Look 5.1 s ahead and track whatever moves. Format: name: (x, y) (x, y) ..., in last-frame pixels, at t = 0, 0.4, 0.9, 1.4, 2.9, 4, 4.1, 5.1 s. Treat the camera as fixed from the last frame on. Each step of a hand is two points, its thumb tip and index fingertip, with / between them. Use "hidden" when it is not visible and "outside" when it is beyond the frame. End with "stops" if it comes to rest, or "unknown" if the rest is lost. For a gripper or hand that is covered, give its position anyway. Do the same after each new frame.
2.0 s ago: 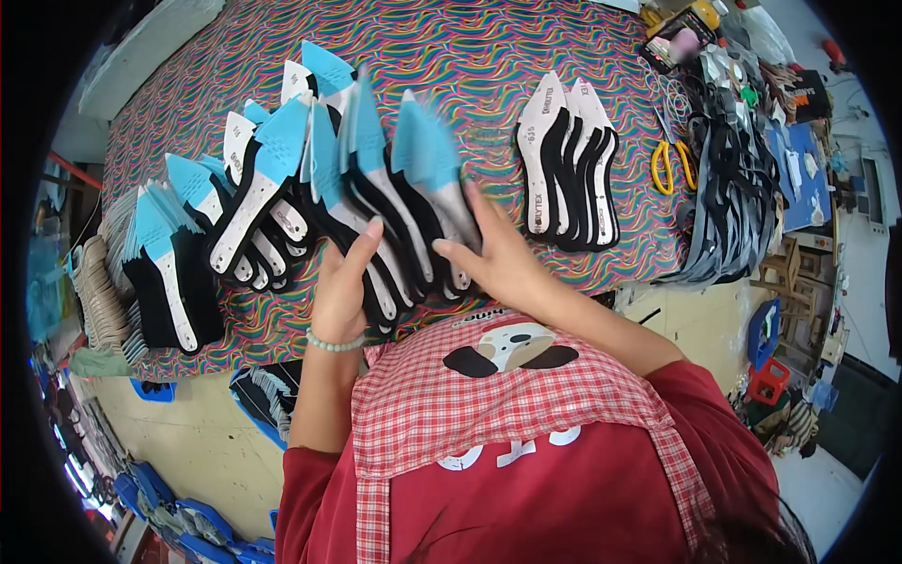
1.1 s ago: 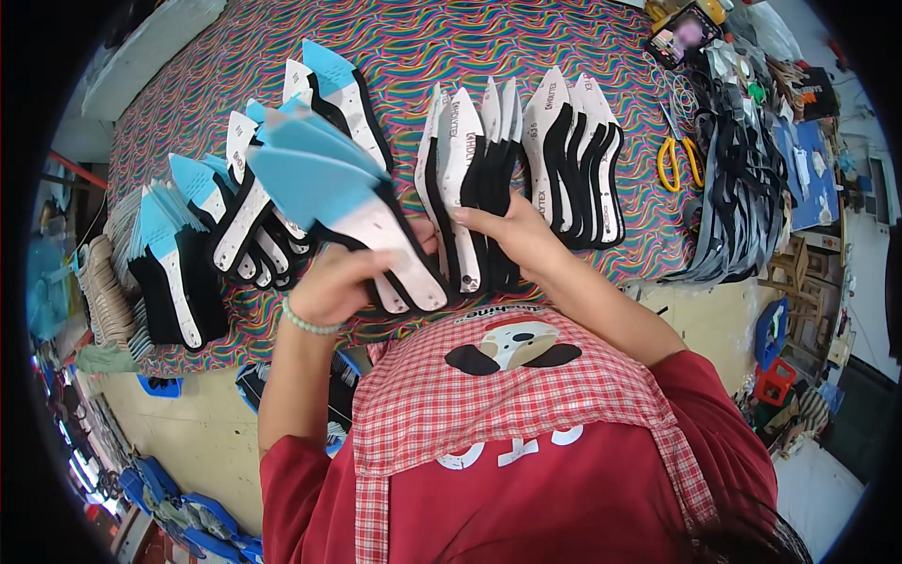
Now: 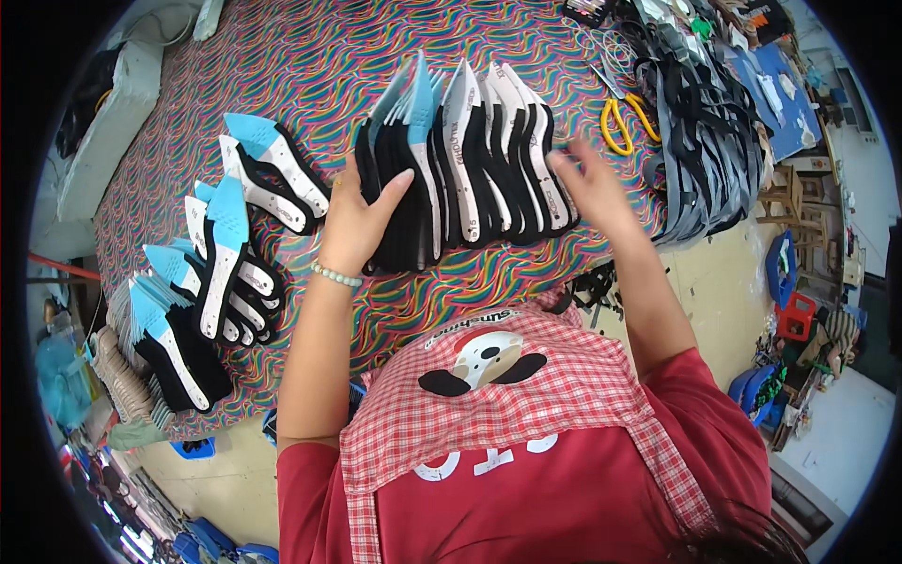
stack of black-edged insoles with blue and white toes: (454, 166) (454, 172) (450, 163) (456, 159) (513, 152) stops
fanned bunch of blue-toed insoles: (223, 271) (223, 271) (223, 271) (223, 271) (222, 266) (268, 285) (258, 299) (218, 304)
small bunch of blue and white insoles: (273, 175) (273, 175) (273, 175) (273, 175) (265, 172) (298, 238) (293, 212) (261, 244)
left hand: (411, 183)/(346, 152) (425, 145)/(355, 114) (412, 170)/(380, 131) (438, 208)/(406, 172) (227, 304)/(211, 306) (268, 307)/(272, 282) (263, 324)/(265, 291) (265, 322)/(219, 321)
right hand: (537, 165)/(550, 133) (499, 188)/(510, 173) (480, 195)/(483, 160) (492, 192)/(494, 151) (281, 177)/(297, 148) (311, 252)/(310, 251) (307, 247)/(314, 225) (282, 287)/(283, 223)

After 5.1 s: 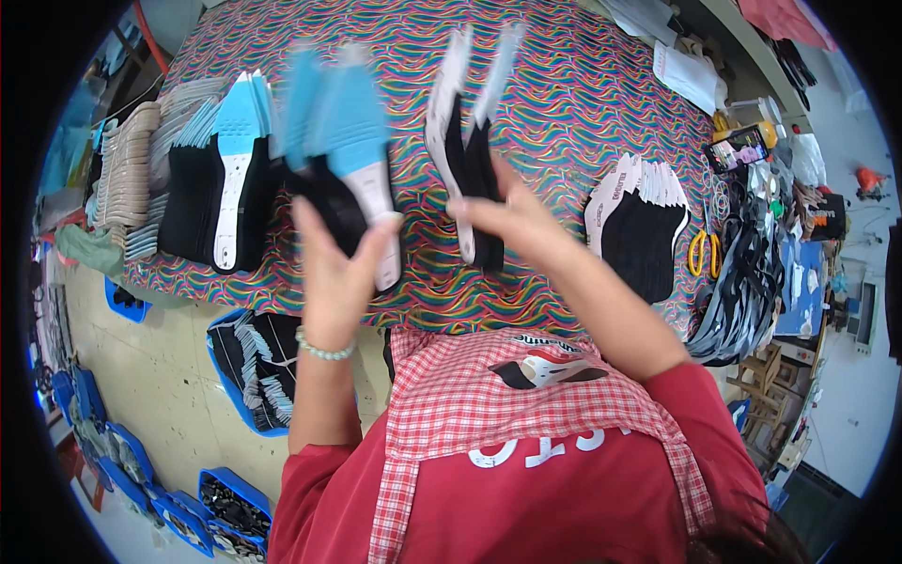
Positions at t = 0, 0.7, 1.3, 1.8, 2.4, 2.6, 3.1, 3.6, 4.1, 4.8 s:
stack of black-edged insoles with blue and white toes: (638, 228) (638, 228) (638, 228) (598, 233) (590, 233) (589, 233) (595, 236) (595, 232) (597, 238) (601, 239)
fanned bunch of blue-toed insoles: (338, 169) (455, 169) (523, 200) (537, 204) (550, 216) (549, 211) (552, 208) (557, 201) (566, 199) (565, 202)
small bunch of blue and white insoles: (472, 155) (577, 178) (593, 211) hidden hidden hidden hidden hidden hidden hidden
left hand: (388, 222)/(320, 185) (474, 247)/(410, 159) (524, 223)/(504, 192) (533, 219)/(512, 197) (526, 208)/(514, 204) (494, 197)/(508, 197) (519, 194)/(494, 155) (543, 214)/(513, 131) (542, 238)/(547, 153) (545, 240)/(513, 149)
right hand: (451, 206)/(463, 152) (467, 249)/(470, 213) (554, 236)/(586, 193) (654, 263)/(679, 247) (657, 264)/(670, 245) (656, 262)/(671, 243) (658, 257)/(664, 247) (652, 249)/(653, 249) stops

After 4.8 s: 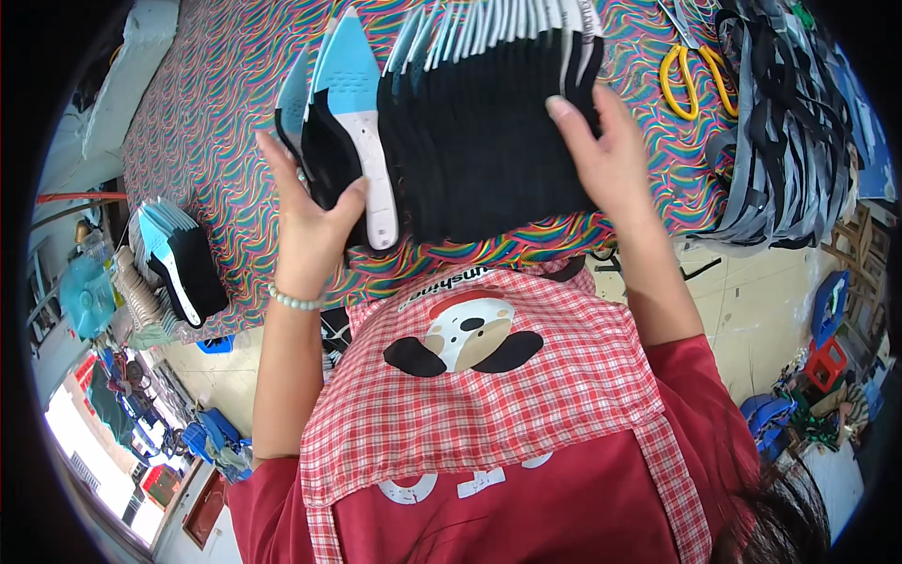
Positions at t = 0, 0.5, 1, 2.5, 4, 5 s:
stack of black-edged insoles with blue and white toes: (454, 134) (418, 147) (421, 145) (392, 181) (342, 151) (342, 151)
white elastic band: hidden hidden hidden hidden (710, 4) (402, 151)
left hand: (373, 182)/(270, 134) (295, 170)/(284, 152) (320, 174)/(299, 141) (253, 216)/(275, 190) (266, 267)/(254, 245) (260, 287)/(239, 244)
right hand: (550, 106)/(576, 98) (526, 115)/(555, 123) (538, 116)/(573, 137) (478, 200)/(488, 146) outside/(726, 1) (353, 97)/(365, 83)

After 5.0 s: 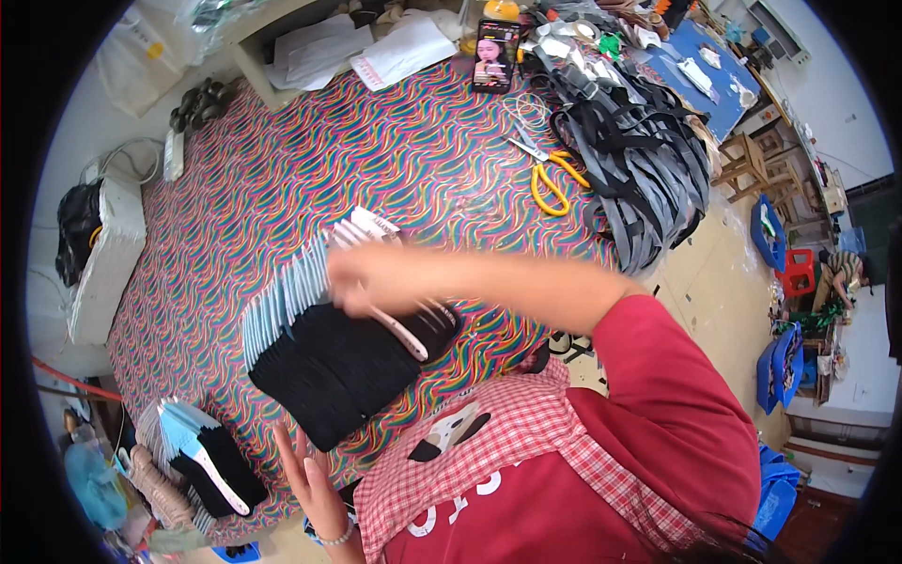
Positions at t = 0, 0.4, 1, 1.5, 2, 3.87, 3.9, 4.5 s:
stack of black-edged insoles with blue and white toes: (345, 345) (345, 345) (345, 345) (345, 345) (340, 344) (412, 440) (403, 454) (412, 563)
white elastic band: (381, 343) (328, 435) (391, 384) (392, 382) (392, 397) (379, 464) (371, 477) outside
left hand: (311, 456)/(276, 428) (340, 450)/(334, 443) (306, 436)/(302, 423) (309, 431)/(293, 415) (322, 427)/(279, 409) (399, 502)/(363, 467) (396, 510)/(357, 477) outside/(429, 554)
right hand: (348, 294)/(351, 282) (328, 441)/(318, 430) (454, 332)/(446, 322) (440, 307)/(415, 284) (440, 319)/(395, 291) (475, 369)/(466, 335) (461, 395)/(451, 350) outside/(364, 561)

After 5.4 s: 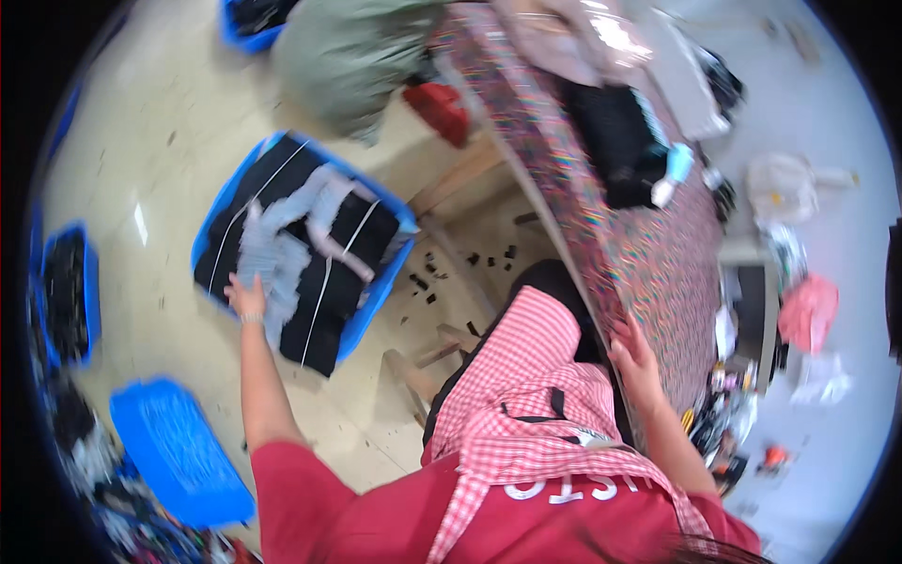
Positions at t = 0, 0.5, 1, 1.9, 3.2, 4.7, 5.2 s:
stack of black-edged insoles with blue toes: (627, 141) (627, 142) (622, 183) (629, 174) (680, 350) (706, 341) (706, 341)
white elastic band: (248, 209) (296, 168) (296, 168) hidden hidden hidden hidden
white elastic band: hidden hidden hidden hidden hidden (703, 410) (690, 381)
left hand: (263, 274)/(233, 271) (637, 169)/(632, 150) (630, 215)/(628, 186) (641, 214)/(635, 179) (655, 270)/(653, 259) (620, 299)/(615, 270) (648, 328)/(666, 285)
right hand: (615, 345)/(628, 313) (674, 195)/(650, 199) (649, 237)/(645, 250) (648, 219)/(637, 226) (683, 364)/(699, 341) (715, 412)/(714, 409) (707, 345)/(704, 331)

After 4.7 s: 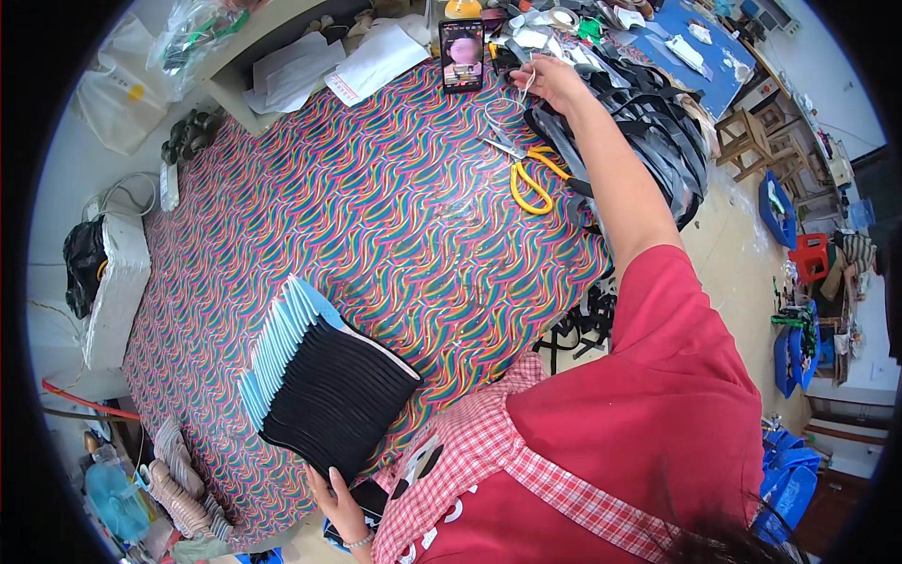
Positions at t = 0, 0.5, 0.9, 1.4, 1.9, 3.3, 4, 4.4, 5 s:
stack of black-edged insoles with blue toes: (324, 384) (324, 384) (324, 384) (311, 407) (317, 400) (318, 342) (381, 374) (386, 375) outside
white elastic band: (526, 87) (418, 295) (335, 499) (384, 430) (315, 380) (305, 337) hidden hidden (351, 544)
left hand: (332, 474)/(311, 464) (344, 486)/(295, 468) (324, 491)/(335, 480) (332, 476)/(320, 459) (262, 427)/(272, 413) (290, 380)/(286, 377) (359, 440)/(322, 434) (363, 439)/(327, 437) outside
right hand: (531, 60)/(525, 58) (328, 377)/(312, 369) (347, 502)/(334, 501) (421, 343)/(387, 335) (328, 277)/(320, 278) (347, 313)/(355, 285) (388, 314)/(370, 282) (391, 321)/(372, 288) (324, 524)/(302, 507)

